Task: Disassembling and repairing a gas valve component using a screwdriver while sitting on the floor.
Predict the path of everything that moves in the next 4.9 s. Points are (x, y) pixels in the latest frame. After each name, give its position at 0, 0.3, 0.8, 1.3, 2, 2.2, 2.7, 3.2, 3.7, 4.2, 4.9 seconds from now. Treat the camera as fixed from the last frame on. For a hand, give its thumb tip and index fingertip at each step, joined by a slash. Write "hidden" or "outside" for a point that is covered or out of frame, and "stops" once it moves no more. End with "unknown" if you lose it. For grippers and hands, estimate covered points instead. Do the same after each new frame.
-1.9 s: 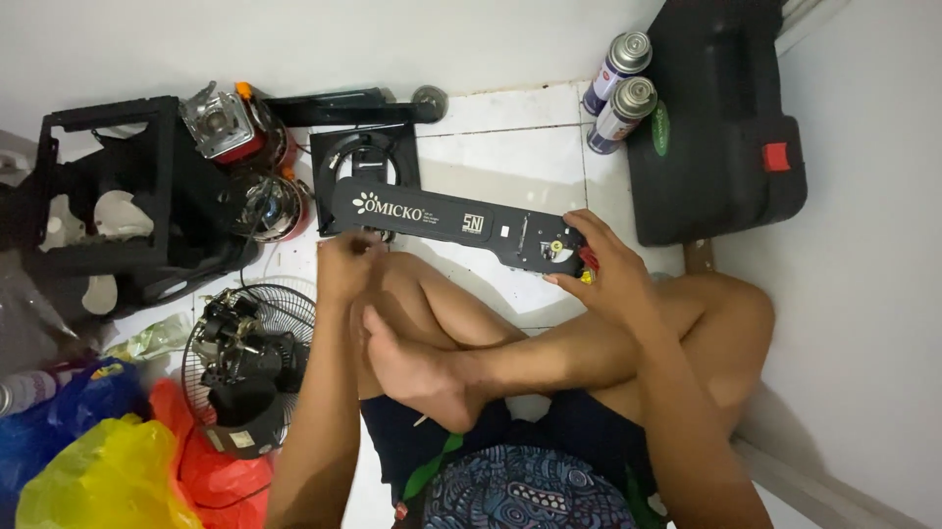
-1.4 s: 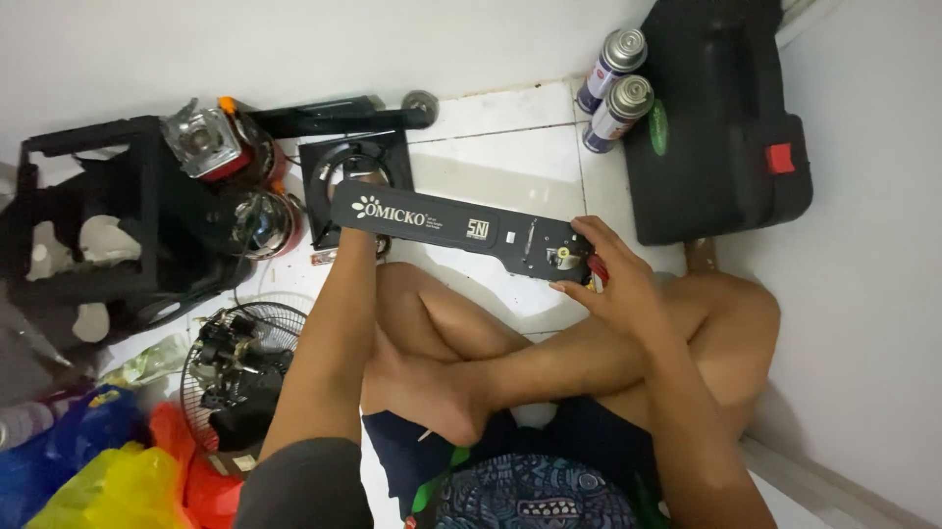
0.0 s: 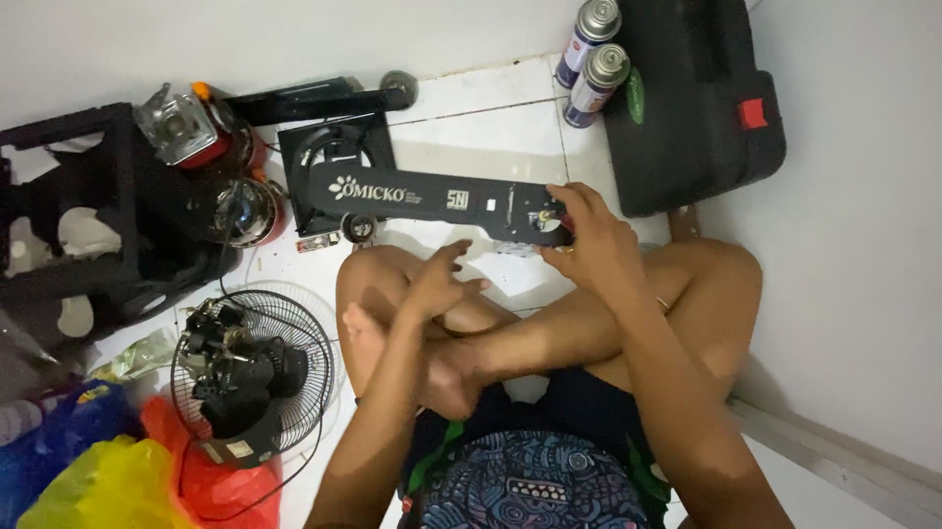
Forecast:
black OMICKO stove panel with metal bracket: (459, 201) (481, 160) (532, 122) (547, 153) (546, 163) (538, 162) (541, 164) (542, 162) (533, 163) stops
red-handled screwdriver: (568, 225) (585, 216) (603, 204) (582, 218) (589, 213) (623, 200) (617, 180) (606, 193) (594, 216) (592, 216) (592, 186)
left hand: (485, 279)/(466, 241) (504, 256)/(491, 221) (519, 258)/(501, 202) (486, 259)/(485, 210) (464, 247)/(477, 197) (459, 248)/(472, 197) (486, 233)/(482, 195) (496, 229)/(493, 232) (494, 248)/(488, 195) (491, 249)/(488, 197) (505, 250)/(504, 194)
right hand: (542, 252)/(547, 190) (553, 232)/(570, 185) (566, 208)/(596, 182) (560, 218)/(574, 219) (573, 225)/(576, 223) (599, 192)/(589, 200) (642, 165)/(621, 171) (616, 180)/(610, 179) (583, 211)/(577, 206) (590, 207)/(582, 204) (601, 178)/(592, 181)

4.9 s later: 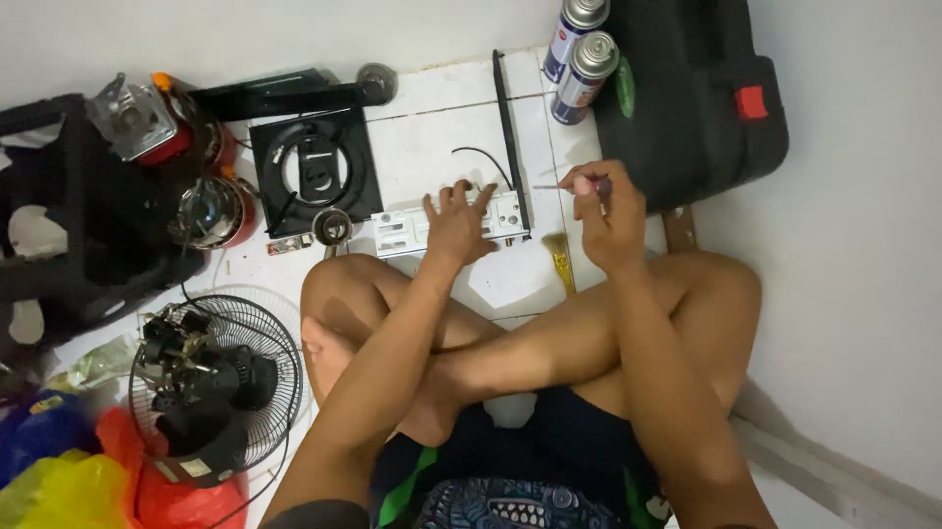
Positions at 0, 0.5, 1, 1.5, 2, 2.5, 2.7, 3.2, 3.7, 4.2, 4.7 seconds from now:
red-handled screwdriver: (574, 187) (549, 168) (547, 170) (540, 171) (537, 172) (537, 173) (537, 173) (536, 174) (525, 172) (520, 163) (510, 168)
left hand: (489, 248)/(489, 189) (504, 218)/(502, 194) (506, 218)/(514, 203) (507, 217)/(516, 202) (505, 218)/(518, 204) (504, 219)/(519, 208) stops
right hand: (584, 178)/(574, 181) (553, 151)/(550, 158) (548, 157)/(546, 168) (545, 158)/(542, 165) (541, 158)/(539, 167) (540, 157)/(536, 167) (542, 155)/(538, 164) (537, 157)/(535, 167) (517, 167)/(530, 158) (522, 164)/(524, 148) (509, 163)/(515, 156)

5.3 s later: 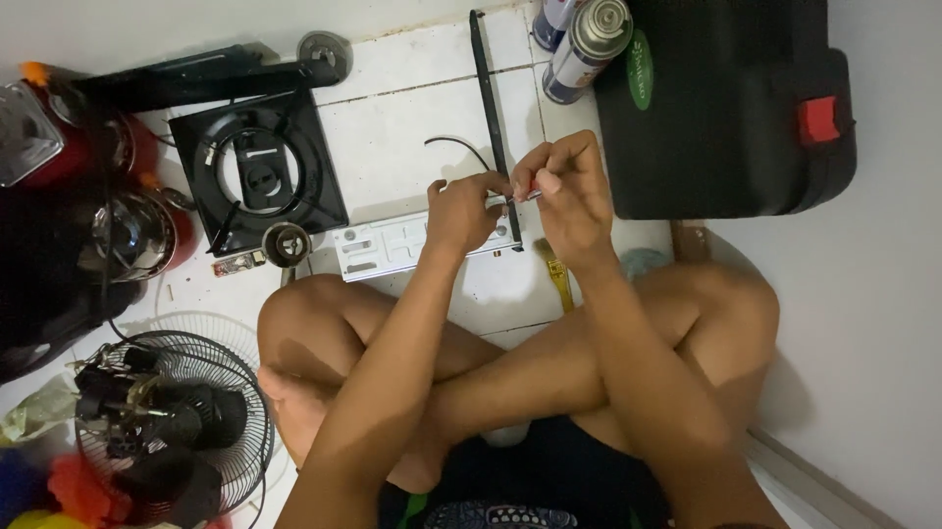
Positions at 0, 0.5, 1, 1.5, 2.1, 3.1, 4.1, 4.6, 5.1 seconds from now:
red-handled screwdriver: (531, 193) (518, 188) (542, 184) (540, 186) (525, 197) (533, 194) (520, 194) (519, 200) (510, 203)
right hand: (548, 177)/(552, 168) (525, 184)/(515, 179) (570, 162)/(555, 164) (567, 166)/(554, 169) (539, 190)/(530, 200) (541, 178)/(528, 177) (513, 194)/(529, 185) (533, 178)/(509, 189) (508, 210)/(512, 206)

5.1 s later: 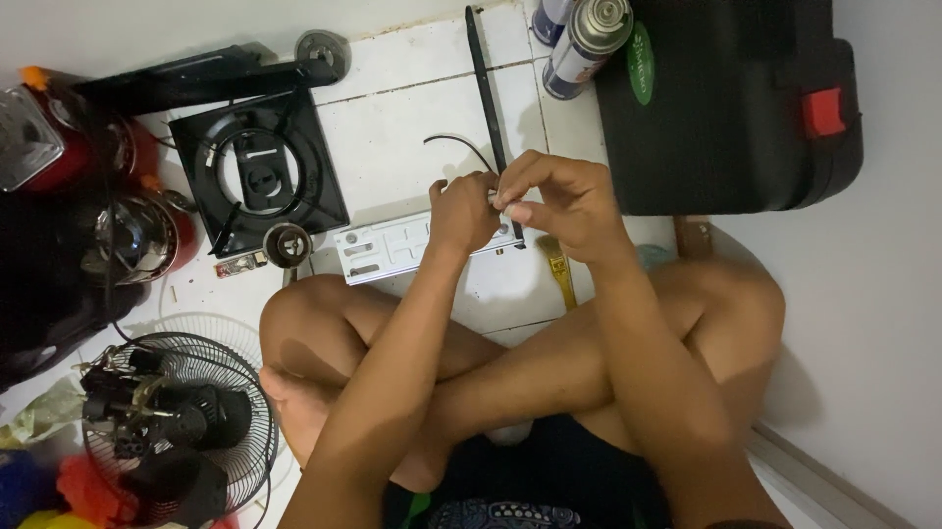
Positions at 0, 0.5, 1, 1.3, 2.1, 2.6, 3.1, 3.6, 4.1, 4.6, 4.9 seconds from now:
red-handled screwdriver: (508, 201) (543, 179) (538, 176) (529, 182) (536, 178) (519, 188) (507, 187) (526, 191) (528, 177) (578, 159) (576, 162)
left hand: (489, 210)/(500, 192) (496, 211)/(502, 200) (497, 208)/(502, 200) (501, 208)/(503, 200) (509, 206)/(501, 198) (512, 207)/(502, 194) (511, 201)/(503, 186) (512, 206)/(505, 195) (507, 203)/(502, 193) (459, 181)/(454, 184) (303, 145)/(307, 154)
right hand: (507, 208)/(510, 205) (564, 164)/(563, 157) (555, 154)/(527, 168) (531, 172)/(543, 162) (560, 156)/(532, 166) (497, 196)/(512, 180) (510, 186)/(509, 177) (497, 193)/(513, 187) (503, 187)/(514, 159) (597, 136)/(613, 115) (596, 130)/(607, 113)

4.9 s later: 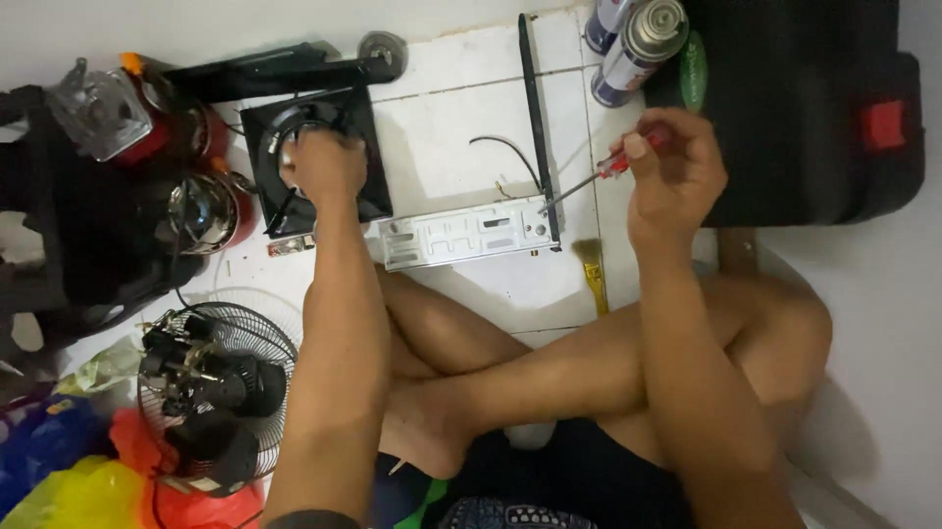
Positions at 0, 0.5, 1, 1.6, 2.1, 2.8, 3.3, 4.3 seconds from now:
red-handled screwdriver: (612, 165) (620, 164) (606, 195) (586, 199) (586, 199) (589, 201) (585, 205) (580, 208)
left hand: (352, 141)/(355, 150) (352, 156)/(349, 172) (535, 241)/(541, 171) (544, 243)/(560, 211) (542, 244)/(554, 166) (543, 241)/(557, 204) stops
right hand: (634, 134)/(646, 117) (649, 133)/(658, 113) (618, 179)/(601, 160) (603, 182)/(587, 171) (601, 186)/(585, 178) (608, 192)/(584, 190) (604, 192)/(580, 192) (599, 199)/(571, 199)

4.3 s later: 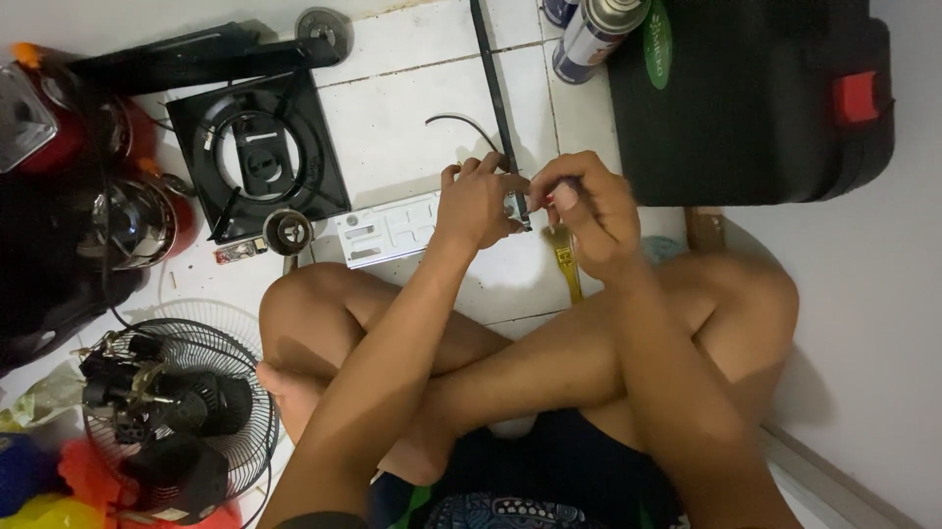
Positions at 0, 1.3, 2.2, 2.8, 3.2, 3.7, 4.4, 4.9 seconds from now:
red-handled screwdriver: (551, 197) (526, 211) stops
right hand: (570, 187)/(541, 187) (527, 213)/(532, 206) (509, 227)/(537, 213) (532, 201)/(506, 219) (514, 216)/(512, 200) (514, 223)/(525, 199) (530, 197)/(506, 210) (524, 213)/(517, 210)

